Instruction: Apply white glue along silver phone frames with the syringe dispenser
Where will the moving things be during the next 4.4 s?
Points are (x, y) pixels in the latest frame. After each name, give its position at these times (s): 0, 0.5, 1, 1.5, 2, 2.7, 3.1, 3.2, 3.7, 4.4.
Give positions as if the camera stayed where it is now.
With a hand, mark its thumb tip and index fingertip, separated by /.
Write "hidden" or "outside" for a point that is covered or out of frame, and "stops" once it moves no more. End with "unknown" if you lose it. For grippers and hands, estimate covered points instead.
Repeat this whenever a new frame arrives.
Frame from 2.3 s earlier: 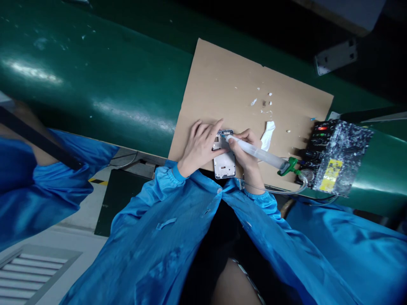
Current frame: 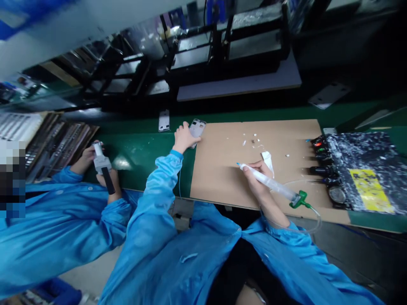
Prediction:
white glue syringe with green cap: (272, 184) (275, 185) (294, 191) (300, 197) (263, 183) stops
silver phone frame: (195, 132) (200, 116) stops
silver phone frame: (164, 120) (167, 118) (201, 142) (220, 172) (231, 187) stops
left hand: (198, 139)/(189, 126) (169, 125)/(158, 119) (193, 153)/(190, 138) (212, 170)/(215, 155) (234, 191)/(222, 163) stops
right hand: (242, 166)/(247, 169) (249, 165)/(252, 168) (272, 171)/(276, 173) (271, 175)/(277, 177) (235, 173)/(240, 173) stops

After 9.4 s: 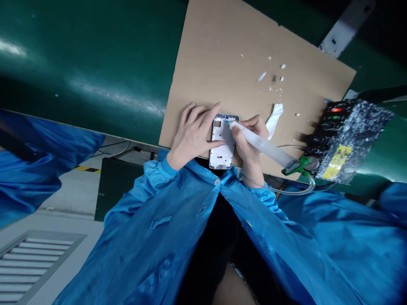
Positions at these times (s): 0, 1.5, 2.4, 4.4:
silver phone frame: (223, 141) (223, 141) (224, 140) outside
right hand: (234, 126)/(240, 129) (234, 125)/(240, 128) (245, 122)/(248, 128) unknown

